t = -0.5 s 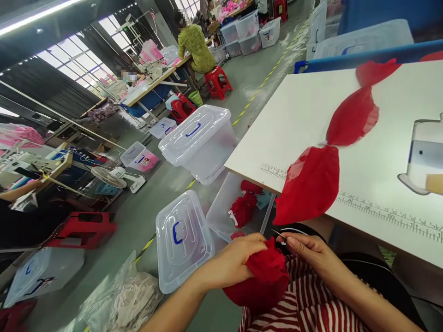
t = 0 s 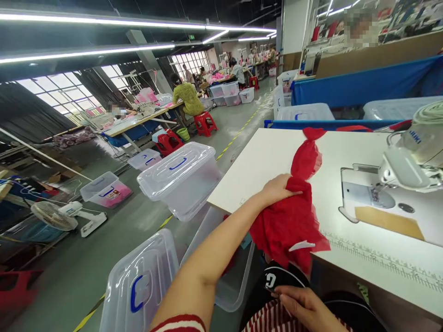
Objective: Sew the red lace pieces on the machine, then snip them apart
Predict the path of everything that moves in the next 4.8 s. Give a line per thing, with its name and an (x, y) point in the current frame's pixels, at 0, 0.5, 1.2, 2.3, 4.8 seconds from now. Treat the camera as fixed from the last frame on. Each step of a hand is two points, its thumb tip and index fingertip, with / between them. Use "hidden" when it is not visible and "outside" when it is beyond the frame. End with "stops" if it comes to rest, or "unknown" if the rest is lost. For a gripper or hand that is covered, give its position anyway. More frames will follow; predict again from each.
bunch of red lace pieces: (289, 226) (272, 272) (248, 317) (313, 171) outside
chain of sewn red lace pieces: (306, 159) (306, 177) (292, 182) (307, 133) (296, 180)
metal thread snips: (277, 294) (274, 285) (269, 270) (347, 218) hidden
left hand: (301, 193)/(298, 183) (282, 254)/(277, 243) (253, 307)/(256, 297) (326, 140)/(319, 139) outside/(238, 306)
right hand: (278, 295)/(269, 304) (329, 308)/(297, 319) (275, 269)/(264, 271) (356, 233)/(340, 221) unknown

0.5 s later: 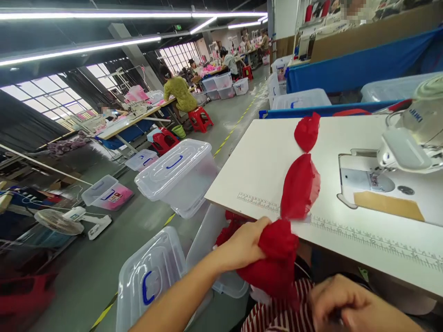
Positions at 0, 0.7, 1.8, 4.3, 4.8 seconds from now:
bunch of red lace pieces: (271, 263) (250, 306) (311, 159) outside (286, 232)
chain of sewn red lace pieces: (303, 166) (289, 173) (303, 121) (293, 170) (297, 158)
metal thread snips: (275, 274) (269, 260) (346, 205) hidden hidden
left hand: (281, 245)/(276, 234) (254, 296)/(258, 286) (323, 126)/(316, 125) outside/(241, 296) (285, 201)/(277, 186)
right hand: (328, 295)/(298, 306) (275, 260)/(264, 262) (355, 219)/(338, 208) unknown

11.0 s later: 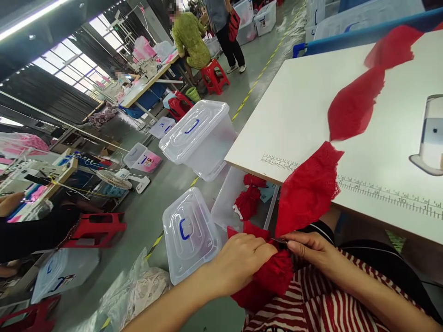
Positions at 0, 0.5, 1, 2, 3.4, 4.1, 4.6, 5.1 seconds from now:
bunch of red lace pieces: (267, 275) (331, 196) (287, 245) (345, 189) (347, 183) (264, 276) (354, 198) (285, 235)
chain of sewn red lace pieces: (336, 138) (355, 102) (367, 125) (369, 94) (365, 94) (342, 131) (372, 85) (352, 123)
metal thread snips: (282, 241) (302, 228) hidden hidden (315, 238) (291, 232) (325, 250) (377, 276)
left hand: (257, 258)/(271, 259) (353, 162)/(332, 140) (275, 240)/(286, 228) (359, 149)/(342, 141) (343, 142)/(344, 143) (240, 269)/(263, 263) (349, 148)/(341, 136) (263, 233)/(282, 225)
right hand: (286, 243)/(272, 242) (306, 233)/(299, 238) (367, 248)/(324, 250) unknown

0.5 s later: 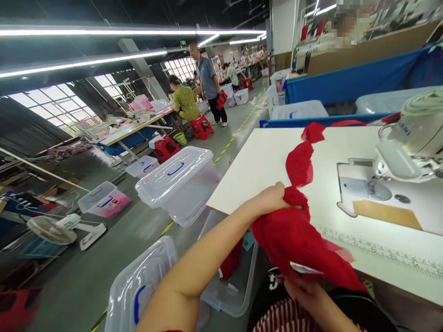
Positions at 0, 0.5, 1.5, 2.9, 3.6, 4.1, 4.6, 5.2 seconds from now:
bunch of red lace pieces: (294, 238) (266, 298) (303, 231) (304, 225) outside (308, 239) (263, 286) outside
chain of sewn red lace pieces: (301, 161) (308, 180) (308, 157) (306, 157) (294, 184) (308, 153) (300, 178) (294, 189)
metal thread snips: (280, 277) hidden hidden (290, 285) (269, 282) (299, 298) (341, 319) (270, 280)
left hand: (302, 208)/(288, 191) (255, 294)/(263, 277) (304, 199)/(294, 192) (295, 192)/(296, 193) outside/(244, 331) (296, 199)/(291, 189) (243, 286)/(260, 274) outside
right hand: (283, 282)/(279, 290) (321, 286)/(297, 298) unknown

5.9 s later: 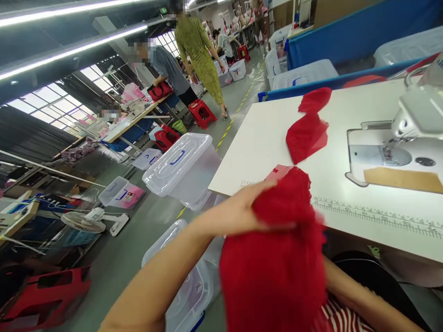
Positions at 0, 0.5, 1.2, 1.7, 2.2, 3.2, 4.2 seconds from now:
bunch of red lace pieces: (273, 263) (288, 250) (253, 310) (251, 311) (261, 313) (283, 236) (283, 238)
chain of sewn red lace pieces: (306, 138) (305, 152) (290, 176) (291, 175) (293, 170) (297, 162) (297, 160)
metal thread snips: hidden hidden (274, 261) (274, 265) (282, 252) (304, 198) (294, 194)
left hand: (292, 233)/(293, 212) (283, 240)/(285, 223) (227, 317)/(249, 298) (223, 324)/(247, 303) (250, 318)/(263, 283) (264, 233)/(286, 223) (269, 242)/(292, 226)
right hand: (288, 252)/(282, 268) (380, 319)/outside (278, 264)/(268, 266) (277, 265)/(268, 266) (283, 256)/(276, 260) (308, 193)/(321, 205) (304, 195)/(308, 204)

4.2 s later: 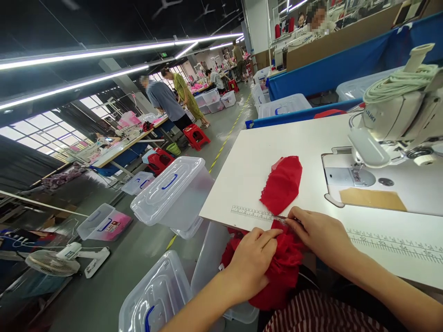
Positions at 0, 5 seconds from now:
bunch of red lace pieces: (276, 267) (231, 286)
left hand: (262, 273)/(283, 253) (224, 293)/(220, 275)

